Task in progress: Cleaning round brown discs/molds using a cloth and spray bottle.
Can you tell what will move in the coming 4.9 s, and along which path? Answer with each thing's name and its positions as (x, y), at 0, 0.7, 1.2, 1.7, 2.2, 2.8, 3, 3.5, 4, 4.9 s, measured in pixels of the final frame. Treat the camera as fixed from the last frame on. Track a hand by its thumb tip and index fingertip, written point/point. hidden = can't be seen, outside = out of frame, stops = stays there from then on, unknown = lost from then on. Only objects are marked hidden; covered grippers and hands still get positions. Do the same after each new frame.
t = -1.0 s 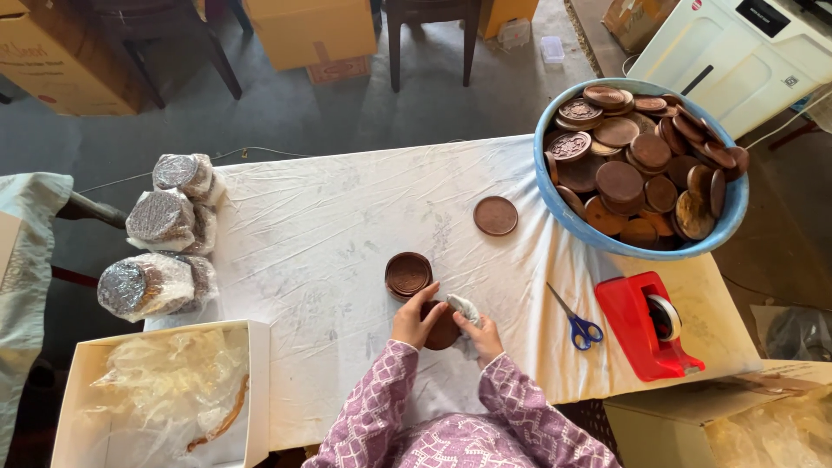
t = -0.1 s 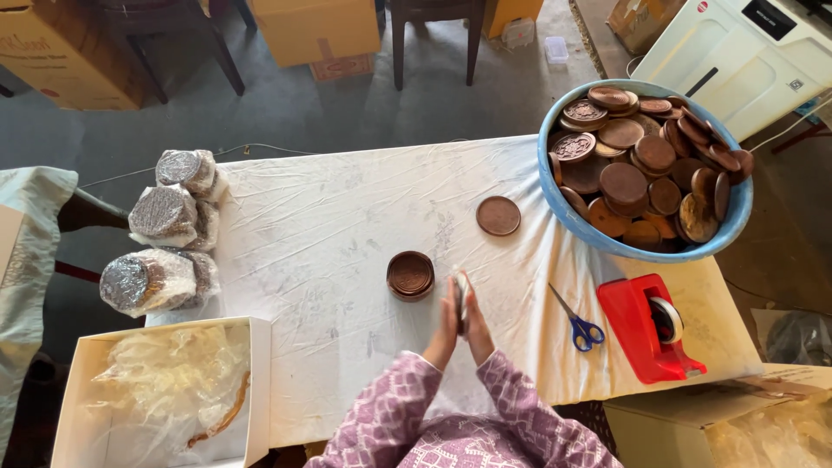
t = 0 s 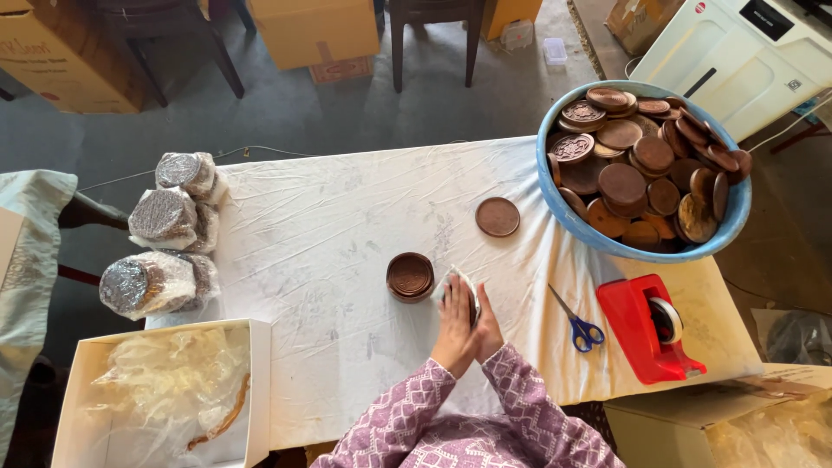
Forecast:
carved round brown wooden disc: (471, 306) (430, 316) (430, 313) (436, 309) (427, 324) (409, 280) (413, 275) (416, 274) (416, 272) (421, 283)
small grey-white cleaning cloth: (454, 286) (458, 307) (441, 312) (444, 309) (460, 308) (481, 323) (480, 330) (474, 330) (469, 336) (470, 335)
left hand: (475, 319)/(455, 280) (412, 300)/(427, 292) (413, 301)/(433, 284) (424, 299)/(435, 282) (437, 325)/(408, 293) (432, 311)/(420, 282) (441, 311)/(426, 275) (434, 291)/(410, 254) (439, 279)/(398, 243) (418, 309)/(435, 244)
right hand: (483, 294)/(461, 278) (445, 316)/(453, 299) (433, 336)/(438, 295) (444, 329)/(444, 293) (452, 318)/(450, 309) (472, 330)/(478, 319) (470, 337)/(476, 327) (465, 336)/(470, 326) (462, 344)/(469, 332) (463, 344)/(467, 331)

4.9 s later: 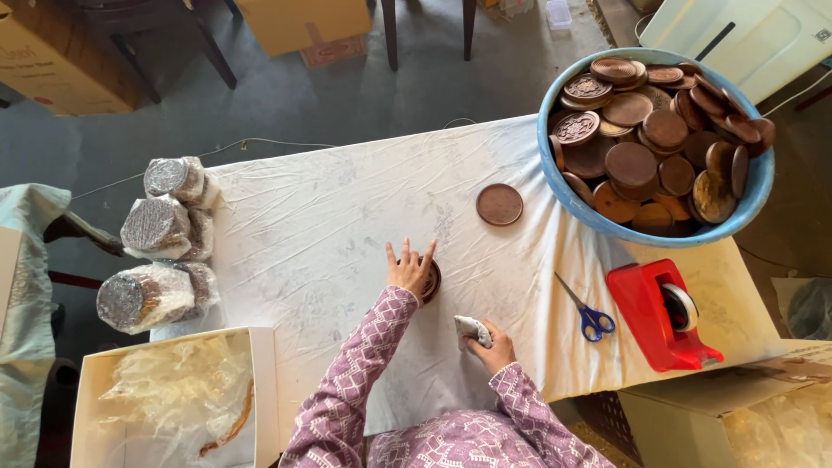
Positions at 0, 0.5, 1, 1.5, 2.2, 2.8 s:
small grey-white cleaning cloth: (472, 330) (475, 332) (476, 332) (474, 336) (472, 336) (458, 287)
left hand: (419, 306)/(431, 239) (416, 306)/(428, 250) (422, 316)/(434, 245) (416, 308)/(435, 246) (416, 310)/(434, 252) (387, 288)/(387, 279)
right hand: (465, 339)/(469, 325) (468, 341)/(472, 327) (468, 342)/(472, 330) (466, 344)/(470, 330) (463, 345)/(468, 332) (451, 295)/(456, 285)

